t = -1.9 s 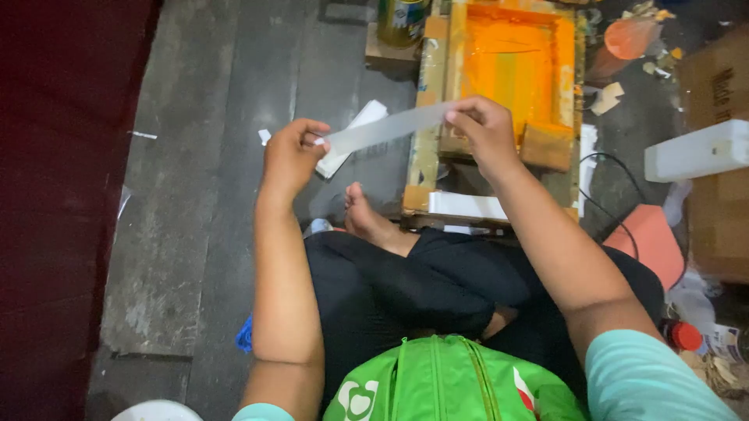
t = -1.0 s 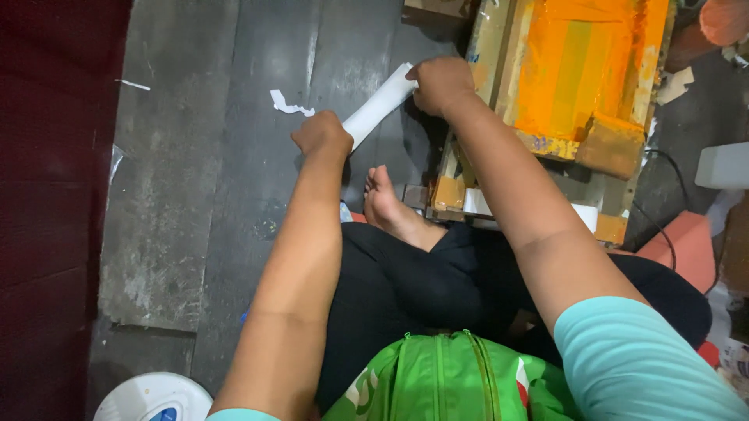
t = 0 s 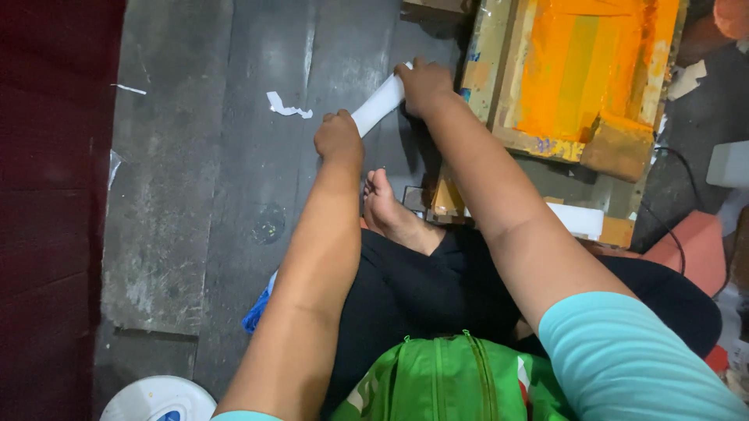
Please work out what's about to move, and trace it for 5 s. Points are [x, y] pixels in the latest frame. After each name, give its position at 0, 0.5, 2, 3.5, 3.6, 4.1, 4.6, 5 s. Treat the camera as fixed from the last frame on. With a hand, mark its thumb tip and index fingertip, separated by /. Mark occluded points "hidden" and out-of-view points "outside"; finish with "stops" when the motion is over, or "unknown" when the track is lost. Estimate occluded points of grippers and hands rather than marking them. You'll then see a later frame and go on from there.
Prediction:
left hand: [354, 145]/[342, 122] [353, 149]/[344, 122] [356, 145]/[346, 124] [355, 129]/[345, 122] [365, 131]/[346, 121] [392, 124]/[339, 79] [559, 228]/[563, 161] [503, 253]/[509, 201]
right hand: [411, 100]/[397, 71] [410, 104]/[401, 73] [411, 101]/[401, 76] [407, 101]/[402, 71] [403, 102]/[401, 75] [467, 161]/[471, 114] [629, 227]/[695, 186] [556, 249]/[569, 207]

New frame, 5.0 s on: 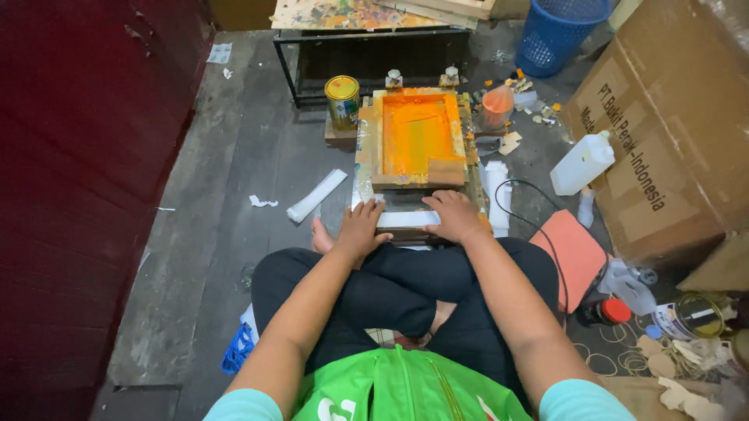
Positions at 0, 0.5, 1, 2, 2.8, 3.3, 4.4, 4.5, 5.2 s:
translucent white strip: [408, 219] [408, 219] [409, 220] [412, 215] [419, 158] [425, 149] [449, 169] [453, 168] [437, 161]
left hand: [391, 235]/[384, 202] [380, 229]/[376, 209] [382, 228]/[378, 210] [390, 223]/[385, 201] [375, 172]/[371, 161] [376, 167]/[372, 163] [410, 190]/[406, 187] [410, 190]/[406, 186] [392, 170]/[390, 166]
right hand: [424, 225]/[424, 199] [428, 227]/[431, 210] [430, 227]/[433, 211] [434, 221]/[438, 204] [430, 177]/[437, 156] [441, 157]/[449, 151] [413, 173]/[406, 170] [417, 176]/[410, 173] [431, 171]/[425, 167]

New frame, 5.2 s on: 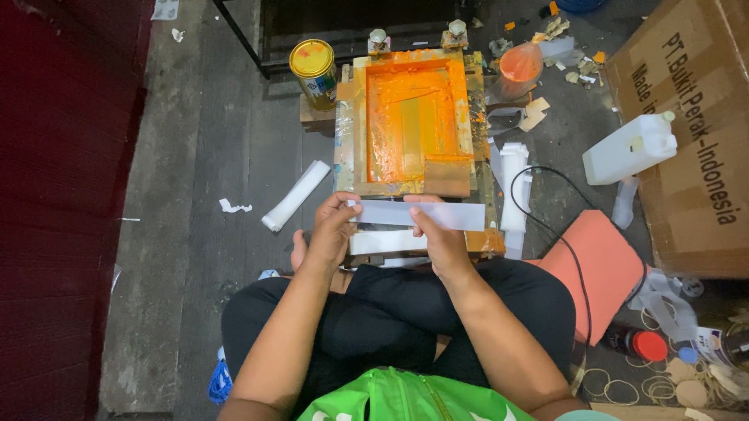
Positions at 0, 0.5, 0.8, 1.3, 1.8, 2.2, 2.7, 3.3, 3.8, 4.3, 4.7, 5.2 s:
translucent white strip: [417, 214] [384, 208] [373, 206] [366, 204] [357, 208] [348, 216] [340, 224] stops
left hand: [363, 207]/[361, 197] [333, 197]/[330, 188] [321, 196]/[316, 189] [312, 194]/[309, 184] [341, 193]/[356, 180] [371, 207]/[384, 194] [389, 220]/[390, 208] [392, 222]/[393, 213] [392, 221]/[390, 213] stops
right hand: [414, 210]/[407, 200] [416, 209]/[410, 198] [414, 208]/[409, 196] [417, 207]/[411, 195] [412, 210]/[405, 199] [401, 216]/[393, 204] [393, 224]/[383, 208] stops

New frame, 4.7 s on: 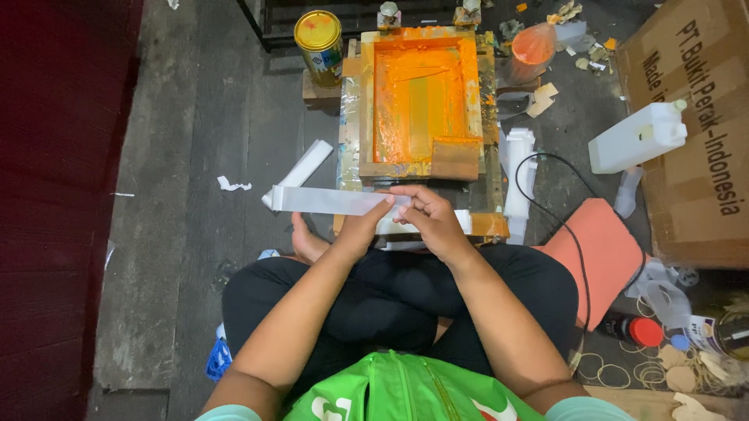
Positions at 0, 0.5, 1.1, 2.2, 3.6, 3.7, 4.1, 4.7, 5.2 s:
translucent white strip: [341, 201] [345, 203] [358, 188] [370, 180] [372, 179] [373, 179] [376, 176] [379, 172] [382, 173]
left hand: [397, 196]/[396, 190] [399, 196]/[393, 189] [385, 182]/[371, 174] [358, 172]/[364, 179] [348, 167]/[355, 180] [343, 168]/[350, 177] [332, 168]/[337, 175] [325, 169]/[325, 164] [326, 173]/[326, 170]
right hand: [401, 208]/[392, 188] [402, 209]/[391, 189] [416, 198]/[411, 178] [430, 192]/[429, 171] [432, 189]/[431, 171] [433, 191]/[433, 172] [435, 189]/[437, 168] [436, 186]/[440, 165] [438, 186]/[435, 177]

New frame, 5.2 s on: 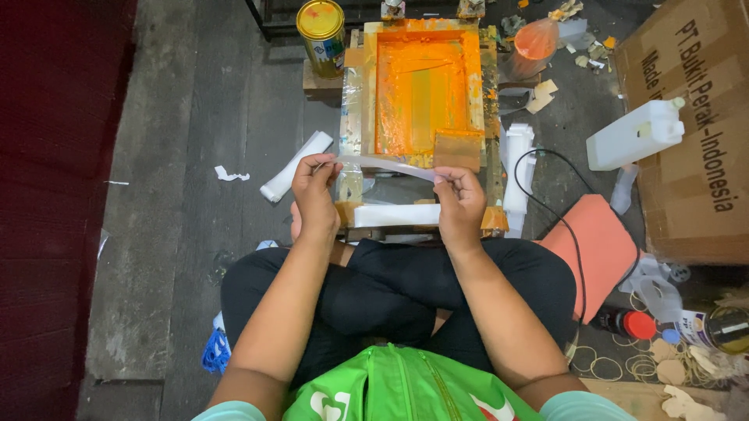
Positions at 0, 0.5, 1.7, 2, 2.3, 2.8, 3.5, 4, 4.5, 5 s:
translucent white strip: [385, 164] [385, 169] [384, 163] [383, 163] [382, 162] [384, 169] [385, 168] [378, 169] [342, 171] [268, 155]
left hand: [328, 164]/[328, 160] [330, 165]/[328, 165] [332, 163]/[329, 164] [332, 163]/[329, 163] [332, 164]/[330, 163] [328, 167]/[326, 166] [325, 178]/[329, 164] [295, 173]/[322, 154] [280, 158]/[284, 157] [220, 172]/[220, 158]
right hand: [440, 178]/[438, 169] [437, 183]/[436, 178] [436, 184]/[433, 179] [437, 182]/[433, 178] [436, 181]/[432, 178] [446, 179]/[439, 177] [451, 182]/[443, 176] [435, 182]/[437, 167] [395, 185]/[400, 169] [325, 148]/[318, 138]

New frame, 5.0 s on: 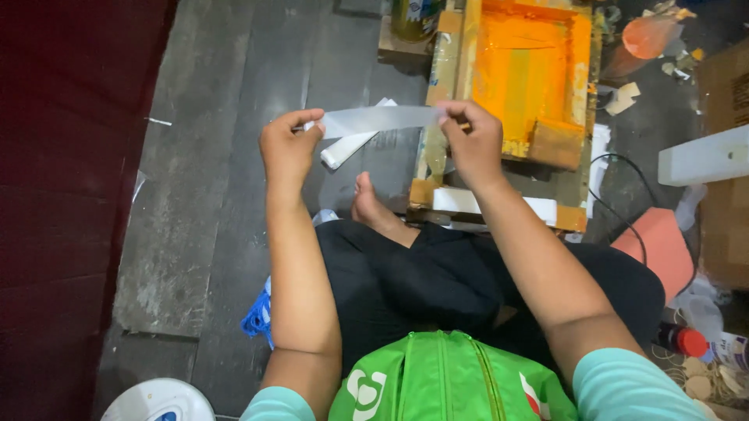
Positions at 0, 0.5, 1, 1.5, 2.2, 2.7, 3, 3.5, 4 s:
translucent white strip: [377, 118] [367, 116] [363, 122] [362, 124] [364, 126] [362, 124] [363, 124] [358, 130] [378, 127]
left hand: [318, 129]/[319, 113] [332, 139]/[331, 147] [344, 152]/[338, 145] [335, 152]/[327, 135] [336, 152]/[333, 142] [338, 149]/[333, 140] [337, 148]/[333, 139] [358, 140]/[333, 132] [378, 138]/[348, 114]
right hand: [442, 120]/[439, 108] [402, 81]/[392, 80] [388, 117]/[387, 111] [389, 119]/[381, 95] [388, 125]/[380, 100] [386, 125]/[379, 99] [387, 124]/[380, 99] [370, 113]/[362, 79] [562, 181]/[590, 141]

